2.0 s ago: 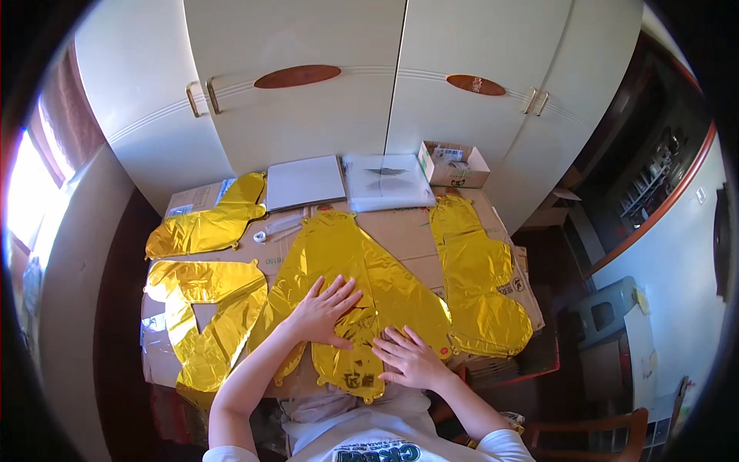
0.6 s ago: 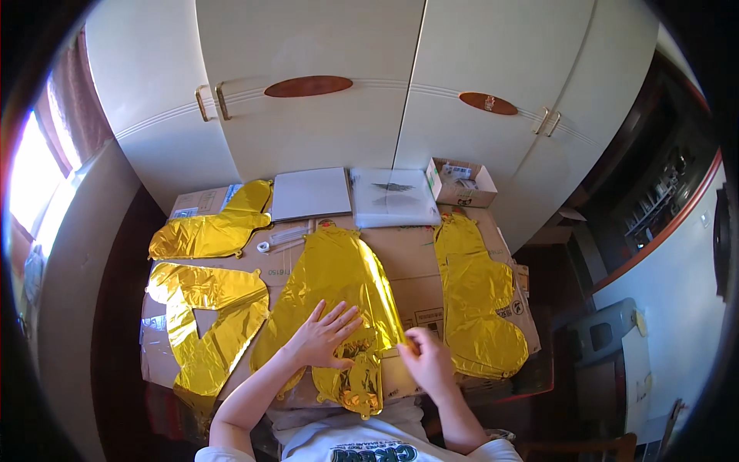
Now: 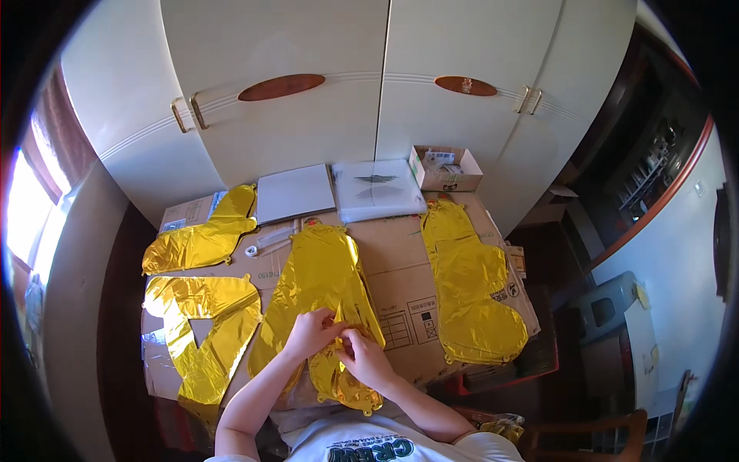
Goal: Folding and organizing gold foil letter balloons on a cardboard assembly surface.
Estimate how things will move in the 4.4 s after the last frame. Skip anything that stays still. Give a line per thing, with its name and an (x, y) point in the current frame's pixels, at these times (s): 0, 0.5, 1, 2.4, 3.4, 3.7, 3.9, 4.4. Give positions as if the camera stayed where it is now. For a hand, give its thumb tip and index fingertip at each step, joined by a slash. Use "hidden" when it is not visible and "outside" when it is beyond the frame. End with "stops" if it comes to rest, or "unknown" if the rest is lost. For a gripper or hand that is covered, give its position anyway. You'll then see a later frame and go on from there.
left hand: (341, 324)/(333, 318) (338, 320)/(327, 318) (340, 321)/(330, 316) (362, 266)/(354, 263) (381, 306)/(370, 276) (374, 289)/(364, 261) (371, 292)/(362, 255) unknown
right hand: (337, 351)/(342, 335) (386, 326)/(371, 316) (388, 337)/(378, 328) (390, 344)/(377, 336) (390, 345)/(379, 339) (390, 345)/(378, 339) (391, 347)/(379, 341) (392, 326)/(378, 317)

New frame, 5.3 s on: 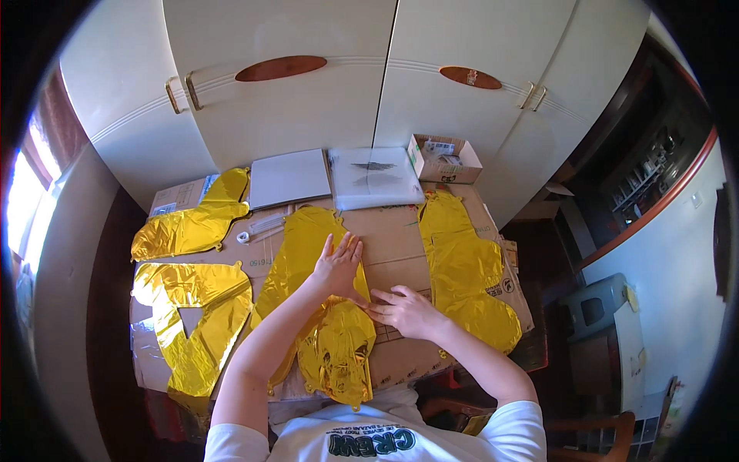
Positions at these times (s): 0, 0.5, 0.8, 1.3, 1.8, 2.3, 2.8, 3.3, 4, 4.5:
gold foil letter balloon: (323, 298) (324, 299) (325, 300) (326, 297) (325, 295) (326, 297) (330, 303) (333, 305) (320, 309) (321, 313)
right hand: (388, 318)/(372, 312) (390, 336)/(377, 329) (392, 339)/(378, 333) (392, 337)/(377, 332) (400, 334)/(386, 331) (370, 290)/(372, 264) (365, 291)/(368, 267) (362, 291)/(366, 267) (349, 303)/(349, 276) (341, 315)/(339, 288)

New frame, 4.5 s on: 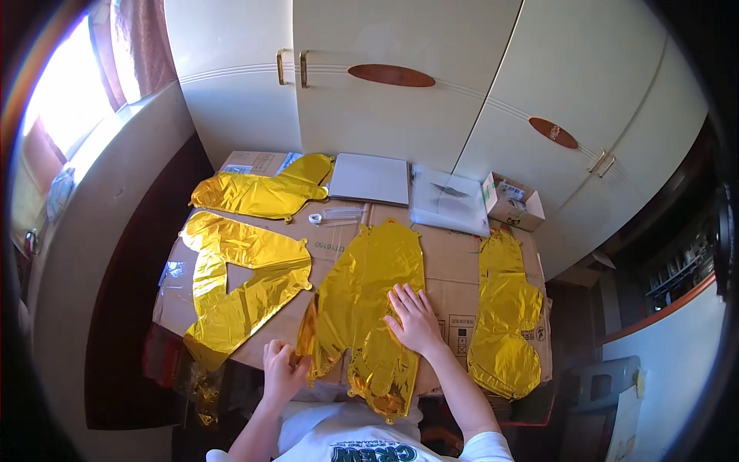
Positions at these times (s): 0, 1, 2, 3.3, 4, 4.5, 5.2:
gold foil letter balloon: (369, 310) (388, 309) (412, 312) stops
left hand: (307, 361)/(296, 361) (367, 365)/(365, 313) (399, 319)/(396, 281) (396, 321)/(407, 277) (387, 326)/(407, 278) (389, 325)/(407, 278) (396, 308)/(396, 260)
right hand: (387, 317)/(392, 292) (392, 333)/(396, 318) (417, 337)/(416, 331) (421, 342)/(417, 340) (389, 351)/(380, 336) (386, 361)/(375, 344) (385, 364)/(373, 348)

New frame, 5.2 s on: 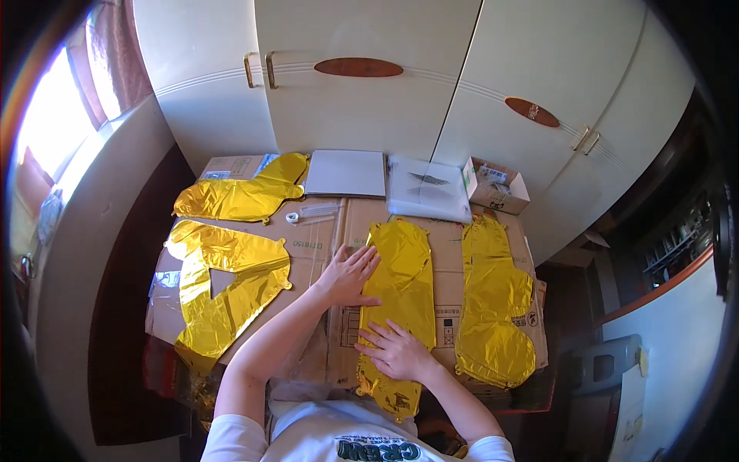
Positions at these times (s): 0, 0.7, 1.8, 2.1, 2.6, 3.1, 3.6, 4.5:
left hand: (379, 302)/(376, 254) (383, 305)/(383, 258) (375, 293)/(368, 244) (369, 290)/(362, 238) (384, 299)/(380, 253) (374, 295)/(367, 240) unknown
right hand: (372, 359)/(358, 344) (396, 323)/(395, 300) (394, 324)/(391, 301) (395, 324)/(390, 301) (396, 324)/(390, 303) (396, 324)/(390, 302) (390, 328)/(385, 307) (370, 358)/(355, 350)

